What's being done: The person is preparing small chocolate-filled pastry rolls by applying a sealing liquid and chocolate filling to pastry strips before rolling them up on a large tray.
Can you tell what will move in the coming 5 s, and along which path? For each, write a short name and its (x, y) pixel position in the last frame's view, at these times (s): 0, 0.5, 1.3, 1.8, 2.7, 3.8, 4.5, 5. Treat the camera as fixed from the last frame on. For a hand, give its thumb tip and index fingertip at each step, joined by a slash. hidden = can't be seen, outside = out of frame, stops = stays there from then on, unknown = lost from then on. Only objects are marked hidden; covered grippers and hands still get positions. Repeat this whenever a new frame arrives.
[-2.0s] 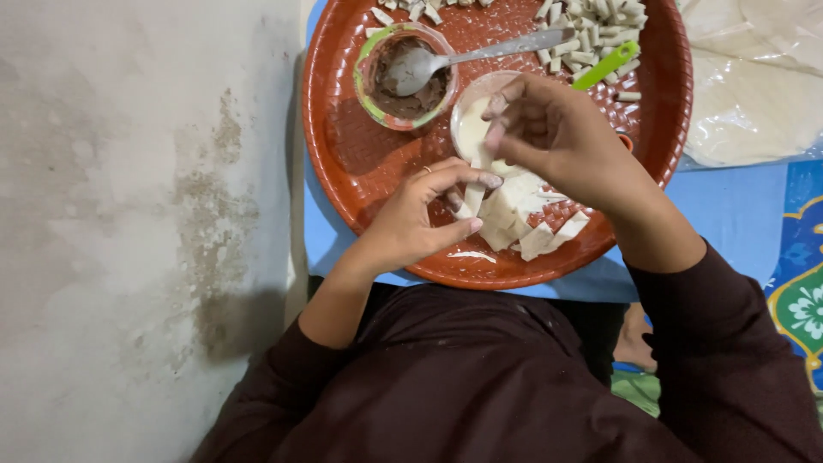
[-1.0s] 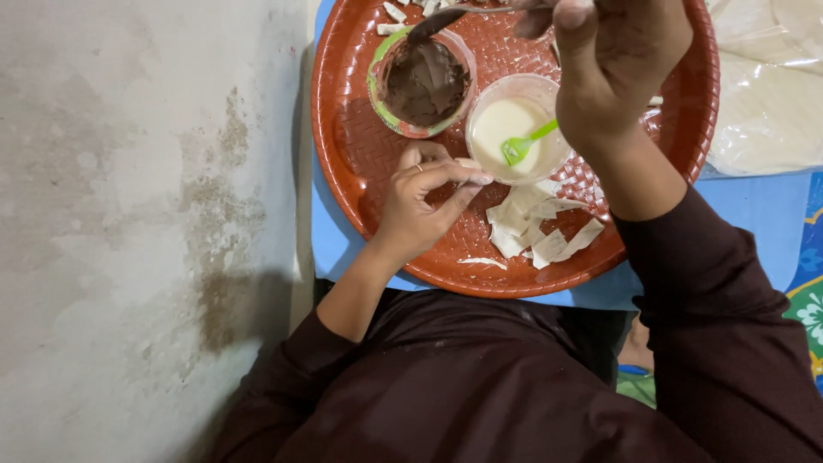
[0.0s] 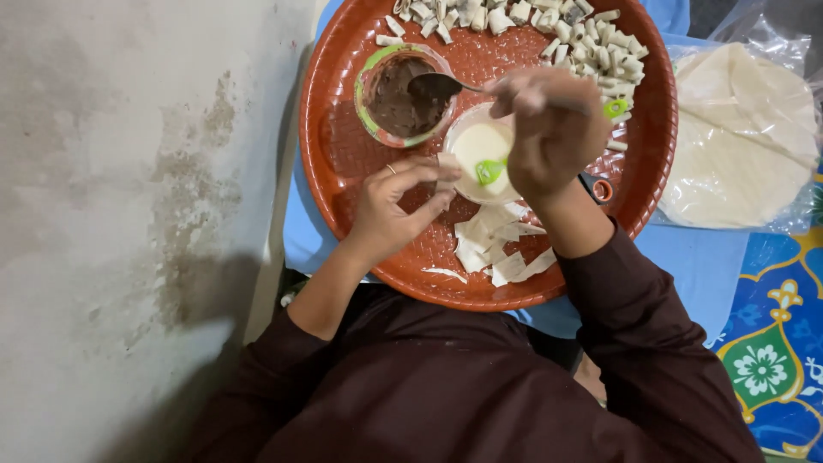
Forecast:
metal spoon: (478, 89) (544, 91) (532, 140) (534, 141) (569, 125) (486, 65) (533, 143) (547, 147)
pastry strip: (447, 163) (447, 166) (452, 180) (452, 184) (454, 173) (450, 167) (451, 176) (449, 176)
left hand: (450, 197)/(455, 176) (446, 169)/(437, 146) (450, 176)/(432, 159) (443, 178)/(412, 171) (443, 179)/(411, 174) (446, 180)/(418, 184) (442, 178)/(410, 180) (435, 177)/(403, 179)
right hand: (526, 93)/(532, 95) (638, 69)/(618, 69) (609, 121)/(605, 115) (606, 121)/(604, 115) (642, 115)/(639, 112) (556, 21)/(555, 6) (612, 123)/(599, 129) (638, 121)/(622, 123)

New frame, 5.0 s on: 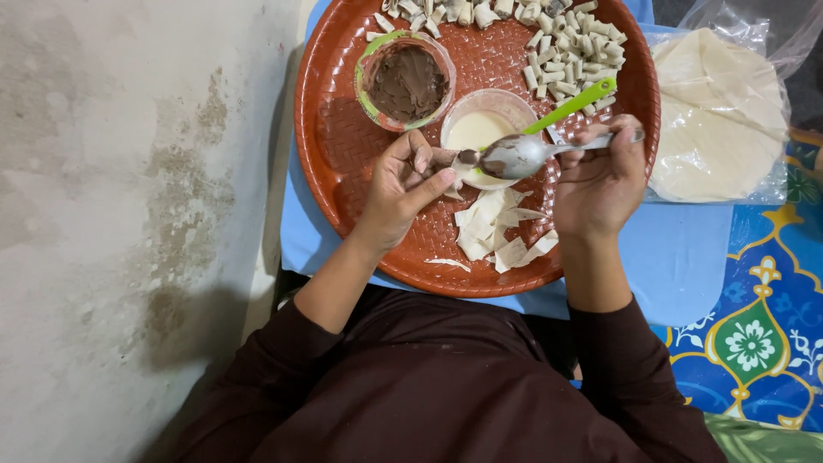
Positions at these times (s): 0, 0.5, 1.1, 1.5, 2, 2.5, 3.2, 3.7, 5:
metal spoon: (553, 149) (457, 63) (458, 55) stops
left hand: (447, 171)/(414, 171) (457, 183)/(428, 183) (454, 180)/(424, 182) (456, 171)/(430, 185) (457, 174)/(433, 187) (454, 173)/(424, 182) (445, 161)/(416, 170) stops
right hand: (643, 127)/(626, 129) (539, 43)/(533, 40) (527, 94)/(566, 44) (482, 145)/(489, 128) (485, 154)/(481, 145) (484, 154)/(487, 147) (475, 158)/(471, 168) (474, 162)/(475, 162) (467, 162)/(470, 157)

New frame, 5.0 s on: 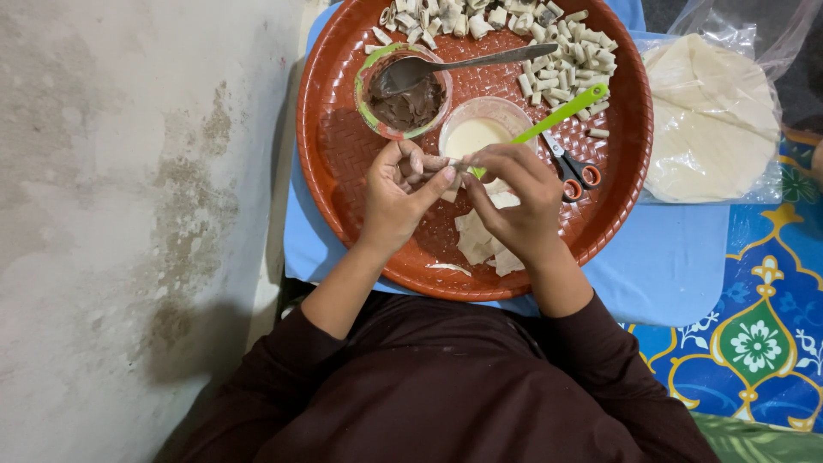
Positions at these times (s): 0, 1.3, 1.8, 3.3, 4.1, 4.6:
left hand: (451, 171)/(418, 172) (453, 170)/(418, 170) (457, 170)/(422, 169) (456, 175)/(428, 188) (457, 175)/(426, 183) (455, 173)/(423, 178)
right hand: (465, 168)/(467, 163) (468, 167)/(477, 157) (463, 169)/(475, 159) (493, 169)/(466, 163) (466, 176)/(492, 147) (466, 170)/(491, 151)

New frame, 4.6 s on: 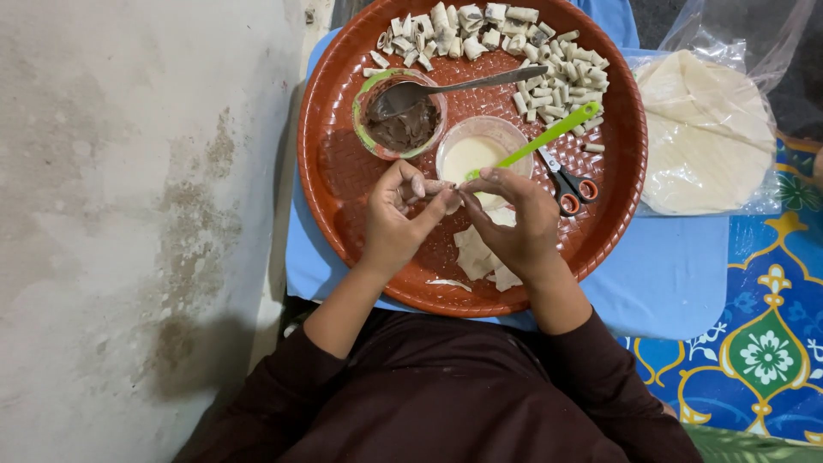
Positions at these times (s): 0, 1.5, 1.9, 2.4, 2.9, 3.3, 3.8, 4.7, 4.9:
green silicone brush: (530, 147) (531, 143) (539, 150) (560, 154) (539, 158) (538, 156) (541, 152) stops
pastry strip: (454, 189) (438, 184) (443, 184) (449, 180) (438, 185) (440, 183) (439, 184) (445, 184) (453, 186)
left hand: (450, 193)/(419, 198) (438, 189)/(449, 174) (441, 190)/(444, 179) (447, 185)/(440, 174) (437, 186)/(423, 170) (435, 188)/(421, 170) (434, 186)/(419, 170) (443, 189)/(437, 172) (450, 186)/(439, 168)
right hand: (461, 189)/(484, 172) (511, 156)/(535, 114) (538, 144)/(539, 127) (576, 142)/(597, 140) (551, 140)/(569, 136) (549, 139)/(566, 135) (555, 136)/(574, 137) (489, 170)/(529, 157) (448, 199)/(472, 183)

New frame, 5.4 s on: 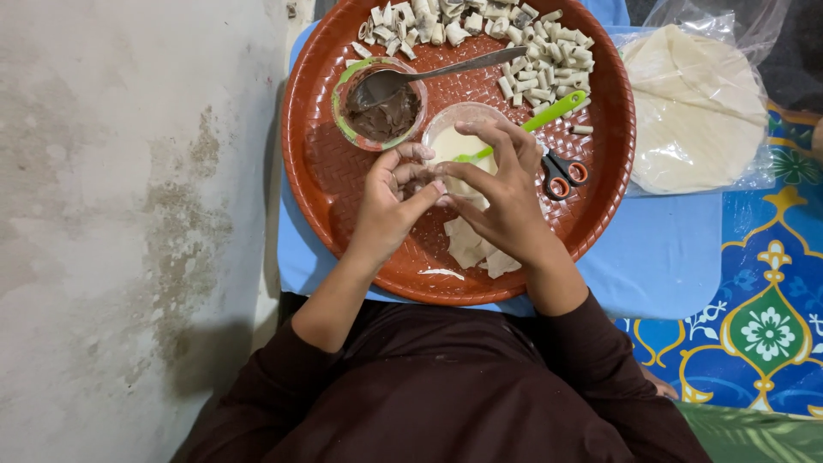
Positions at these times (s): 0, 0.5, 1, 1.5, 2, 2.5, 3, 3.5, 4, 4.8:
left hand: (441, 185)/(430, 154) (438, 192)/(428, 155) (444, 184)/(431, 155) (441, 180)/(425, 154) (438, 175)/(421, 158) (430, 177)/(423, 162) (429, 178)/(422, 162) stops
right hand: (435, 191)/(436, 169) (435, 193)/(441, 176) (428, 205)/(442, 158) (445, 180)/(454, 182) (448, 175)/(450, 183) (452, 169)/(456, 173) stops

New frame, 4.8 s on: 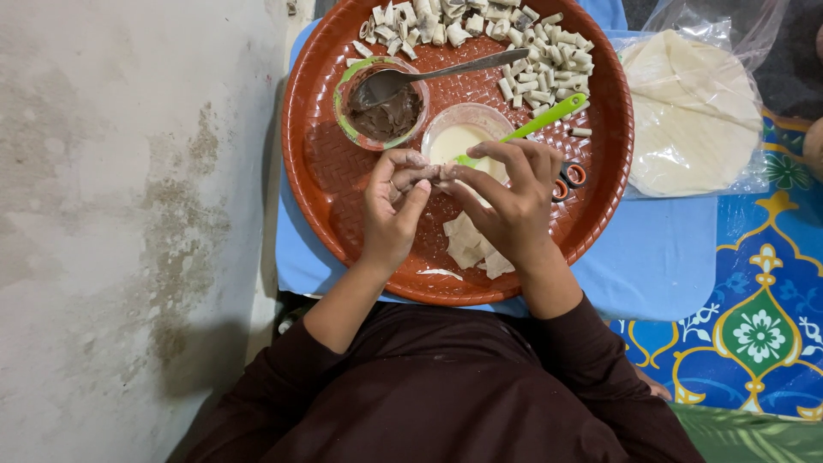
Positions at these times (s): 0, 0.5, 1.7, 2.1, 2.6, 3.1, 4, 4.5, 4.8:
left hand: (428, 181)/(422, 163) (423, 181)/(417, 159) (430, 183)/(422, 158) (437, 189)/(431, 160) (434, 188)/(430, 146) (427, 194)/(436, 172) (423, 177)/(436, 169) (431, 180)/(443, 175) (481, 208)/(486, 180)
right hand: (452, 167)/(456, 174) (452, 165)/(456, 177) (451, 166)/(451, 172) (449, 170)/(448, 171) (443, 174)/(444, 172) (690, 91)/(678, 98) (490, 240)/(482, 222) (506, 228)/(501, 220) (515, 211)/(509, 196)

